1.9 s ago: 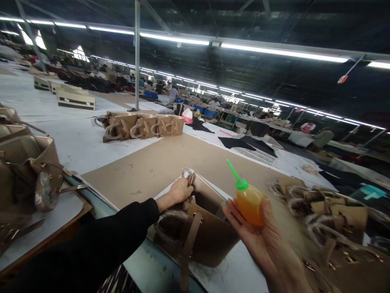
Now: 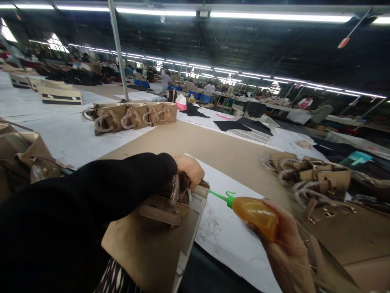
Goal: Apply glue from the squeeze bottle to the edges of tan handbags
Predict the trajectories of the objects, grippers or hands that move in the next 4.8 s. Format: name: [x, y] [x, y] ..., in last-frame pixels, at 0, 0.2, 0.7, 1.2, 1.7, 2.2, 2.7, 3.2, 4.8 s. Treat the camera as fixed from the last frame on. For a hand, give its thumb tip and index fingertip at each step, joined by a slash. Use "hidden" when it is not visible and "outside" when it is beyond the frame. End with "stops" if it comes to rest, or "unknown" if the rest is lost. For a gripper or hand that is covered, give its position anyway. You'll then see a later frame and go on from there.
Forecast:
amber glue squeeze bottle with green nozzle: [254, 215] [253, 215] [252, 217] [248, 220] [242, 226] [237, 240] [232, 255] [231, 264] [237, 217]
tan handbag with wrapped handles: [160, 236] [159, 237] [159, 234] [161, 234] [162, 232] [164, 231] [163, 229] [163, 229] [178, 182]
left hand: [190, 191]/[191, 188] [190, 193]/[191, 189] [190, 192]/[191, 189] [189, 192]/[191, 191] [189, 192]/[190, 190] [189, 189]/[192, 187] [193, 186]/[193, 187] [189, 189]/[189, 191] [194, 173]/[198, 171]
right hand: [253, 220]/[261, 202] [249, 221]/[259, 203] [249, 224]/[259, 206] [247, 226]/[255, 209] [241, 232]/[247, 213] [235, 245]/[242, 226] [231, 262]/[235, 240] [229, 271]/[235, 248] [238, 217]/[244, 207]

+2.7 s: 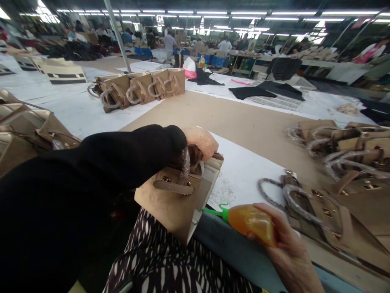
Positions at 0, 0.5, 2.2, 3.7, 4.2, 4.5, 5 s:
amber glue squeeze bottle with green nozzle: [250, 222] [249, 230] [257, 187] [239, 183] [238, 187] [239, 192] [236, 198]
tan handbag with wrapped handles: [178, 195] [178, 196] [190, 153] [172, 159] stops
left hand: [206, 157]/[207, 157] [202, 160]/[202, 161] [208, 142]/[212, 141] [196, 166]/[199, 161] stops
right hand: [249, 227]/[254, 209] [247, 235]/[255, 216] [258, 187]/[265, 178] [238, 182]/[243, 175] [239, 184]/[242, 179] [240, 190]/[241, 184] [237, 197]/[238, 189]

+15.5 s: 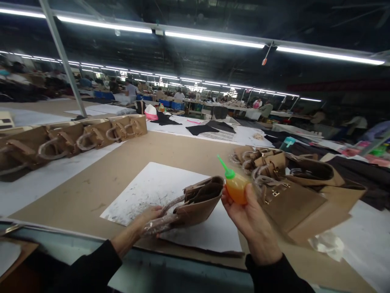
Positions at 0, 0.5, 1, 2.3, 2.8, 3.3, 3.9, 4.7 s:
amber glue squeeze bottle with green nozzle: [236, 187] [223, 170] [218, 165] [218, 174] [218, 178] [220, 179] [230, 194] [243, 197]
tan handbag with wrapped handles: [196, 205] [189, 200] [189, 203] [185, 199] [190, 199] [193, 198] [175, 185] [178, 204]
left hand: [172, 214]/[168, 217] [176, 189]/[174, 197] [203, 192]/[202, 192] [186, 191]/[182, 186] [198, 184]/[185, 180] [189, 184]/[193, 186] [179, 163]/[184, 165] [191, 184]/[191, 184]
right hand: [247, 182]/[235, 181] [231, 162]/[222, 165] [224, 158]/[218, 161] [225, 165]/[220, 167] [224, 169]/[219, 171] [226, 170]/[220, 172] [236, 185]/[227, 187] [241, 202]/[251, 186]

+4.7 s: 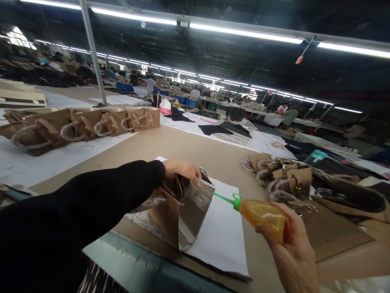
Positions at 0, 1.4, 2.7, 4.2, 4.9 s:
amber glue squeeze bottle with green nozzle: [262, 217] [263, 228] [254, 233] [253, 246] [228, 261]
left hand: [199, 188]/[199, 188] [203, 191]/[201, 190] [205, 193]/[203, 192] [203, 194]/[200, 194] [203, 197]/[199, 197]
right hand: [259, 223]/[273, 205] [259, 231]/[273, 218] [252, 236]/[261, 222] [248, 251]/[261, 236] [226, 265]/[232, 248]

